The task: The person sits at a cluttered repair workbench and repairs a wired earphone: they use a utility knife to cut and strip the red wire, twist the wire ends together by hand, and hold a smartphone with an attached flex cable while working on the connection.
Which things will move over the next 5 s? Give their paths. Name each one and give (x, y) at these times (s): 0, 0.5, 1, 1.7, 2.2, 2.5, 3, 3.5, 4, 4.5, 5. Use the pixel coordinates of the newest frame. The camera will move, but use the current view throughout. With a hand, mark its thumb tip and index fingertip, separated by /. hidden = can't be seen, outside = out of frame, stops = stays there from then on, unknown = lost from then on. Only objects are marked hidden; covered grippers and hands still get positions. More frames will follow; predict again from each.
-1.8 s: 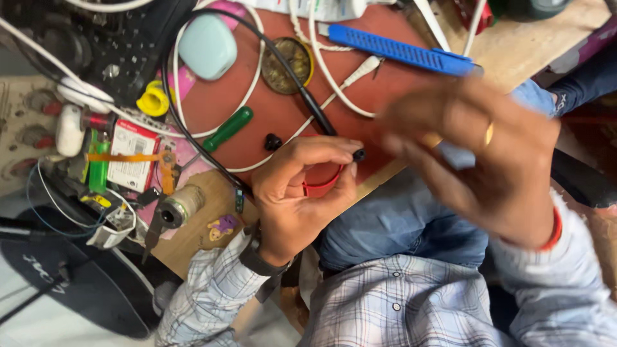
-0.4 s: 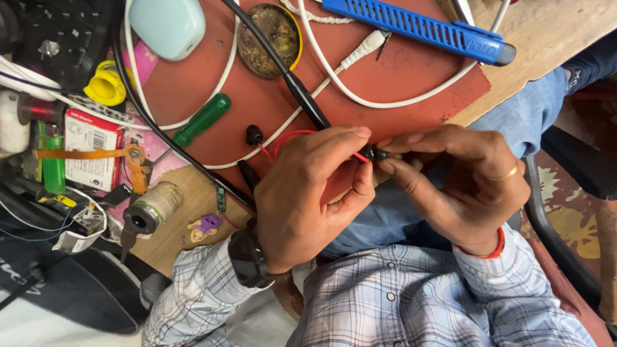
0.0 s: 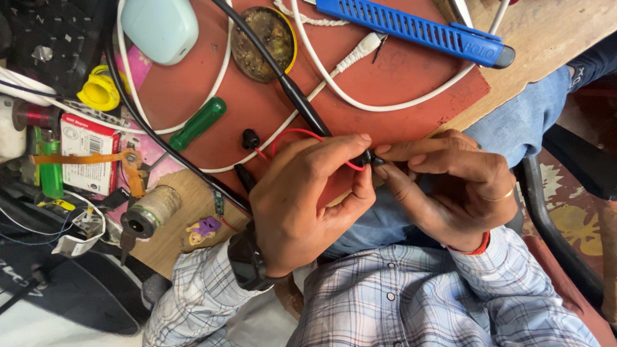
black neckband earphones with red wires: (371, 158) (374, 160) (373, 167) (372, 173) (369, 173) (371, 173) (368, 172) (368, 169) (363, 167) (373, 165) (377, 165)
left hand: (368, 166)/(357, 137) (371, 169)/(356, 146) (375, 177)/(354, 153) (377, 182)/(346, 159) (371, 188)/(319, 164) (370, 185)/(321, 164) (369, 180)/(321, 158) (363, 175)/(311, 152) (352, 165)/(307, 150) (349, 164)/(312, 153) (362, 189)/(325, 152)
right hand: (387, 169)/(434, 158) (382, 170)/(401, 150) (387, 178)/(400, 158) (385, 183)/(395, 168) (382, 180)/(392, 173) (381, 179)/(391, 171) (382, 176)/(389, 166) (373, 174)/(388, 166) (373, 172)/(385, 158) (392, 167)/(393, 149) (401, 167)/(406, 141)

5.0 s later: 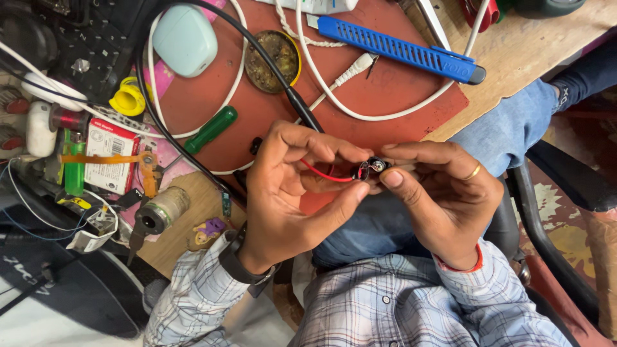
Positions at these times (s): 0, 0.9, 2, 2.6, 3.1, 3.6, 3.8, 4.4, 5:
black neckband earphones with red wires: (370, 168) (367, 173) (367, 176) (376, 172) (382, 174) (388, 175) (383, 175) stops
left hand: (357, 188)/(324, 153) (354, 187)/(324, 169) (356, 191)/(328, 177) (361, 189)/(340, 183) (358, 189)/(360, 179) (361, 185)/(378, 167) (363, 187)/(372, 166) (363, 185)/(357, 162) (352, 177)/(350, 161)
right hand: (392, 170)/(397, 148) (371, 182)/(386, 166) (374, 186)/(384, 165) (381, 175)/(395, 155) (379, 183)/(406, 160) (379, 187)/(406, 176) (381, 186)/(406, 173) (385, 181)/(402, 166) (377, 183)/(394, 155)

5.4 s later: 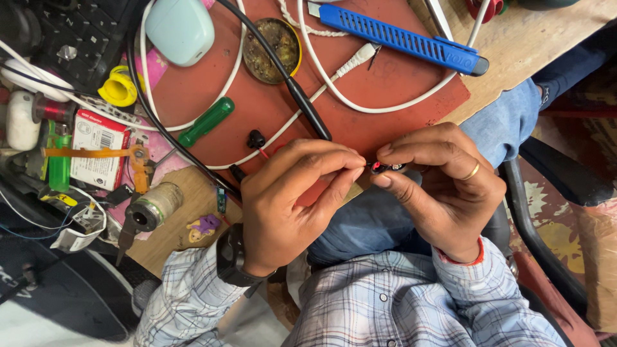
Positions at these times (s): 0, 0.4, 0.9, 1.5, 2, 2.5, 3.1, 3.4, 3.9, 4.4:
black neckband earphones with red wires: (384, 168) (373, 160) (351, 150) (323, 169) (309, 166) (313, 159) (349, 132) (350, 171) (354, 185) (351, 180)
left hand: (355, 170)/(353, 153) (277, 177)/(257, 170) (133, 225)/(98, 233) (219, 183)/(204, 167) (236, 170)/(226, 159) (235, 207)/(231, 195) (314, 180)/(309, 154) (336, 183)/(346, 149) (343, 202)/(347, 181) (346, 205)/(343, 191)
right hand: (376, 174)/(393, 153) (373, 166)/(383, 150) (352, 155)/(352, 135) (346, 164)/(345, 143) (313, 203)/(302, 192) (328, 180)/(335, 171) (362, 156)/(378, 130) (360, 174)/(370, 167) (355, 200)/(373, 180) (356, 187)/(366, 177)

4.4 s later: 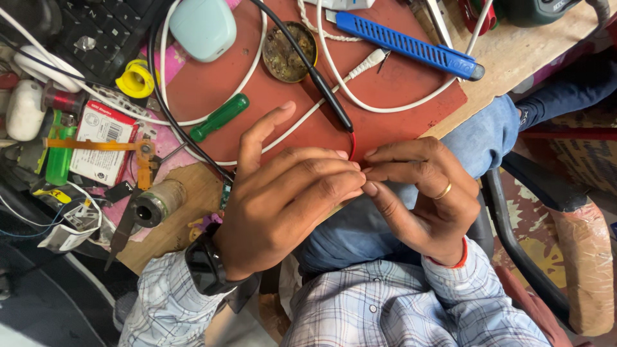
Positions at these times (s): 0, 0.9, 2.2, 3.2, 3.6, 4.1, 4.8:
black neckband earphones with red wires: (363, 172) (382, 173) (370, 178) (367, 175) (367, 173) (370, 174) (374, 178)
left hand: (359, 195)/(359, 178) (347, 186)/(346, 173) (358, 186)/(353, 175) (357, 181)/(355, 171) (357, 179)/(355, 169) (359, 180)/(357, 170) (363, 186)/(364, 174)
right hand: (366, 180)/(376, 170) (390, 169)/(403, 162) (380, 177)/(391, 168) (364, 178)/(380, 160) (365, 178)/(381, 161) (366, 177)/(386, 161) (368, 183)/(379, 161)

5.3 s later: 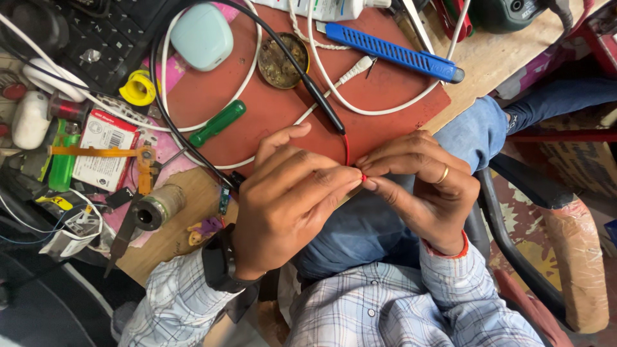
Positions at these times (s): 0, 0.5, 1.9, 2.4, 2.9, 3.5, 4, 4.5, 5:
black neckband earphones with red wires: (363, 176) (365, 174) hidden hidden hidden hidden (318, 117) stops
smartphone screen with flex cable: hidden hidden hidden hidden hidden (385, 174) (364, 207) (361, 207) (358, 202)
right hand: (364, 181)/(374, 166) (368, 179)/(380, 166) (369, 157)/(362, 145) unknown

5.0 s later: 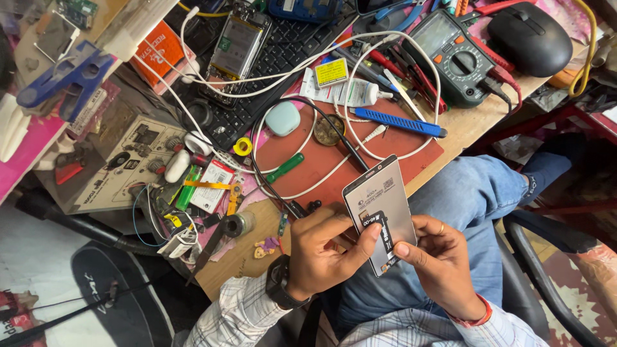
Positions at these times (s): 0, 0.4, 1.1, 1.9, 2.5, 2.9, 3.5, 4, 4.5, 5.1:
smartphone screen with flex cable: (380, 215) (377, 212) (372, 202) (415, 202) (435, 198) (434, 198) (433, 195) (439, 208) (442, 205) (431, 197)
left hand: (375, 228)/(366, 226) (371, 222)/(365, 220) (362, 207)/(369, 200) (371, 217)/(381, 192) (376, 241)/(386, 203) (377, 239)/(387, 201) (376, 237)/(384, 198) (371, 228)/(384, 201) (367, 222)/(378, 194) (379, 225)/(341, 181)
right hand: (401, 247)/(397, 226) (416, 239)/(401, 222) (422, 239)/(405, 222) (401, 258)/(407, 236) (410, 251)/(424, 229) (410, 250)/(423, 227) (411, 248)/(422, 225) (444, 235)/(441, 198) (438, 238)/(445, 198) (441, 226)/(428, 205)

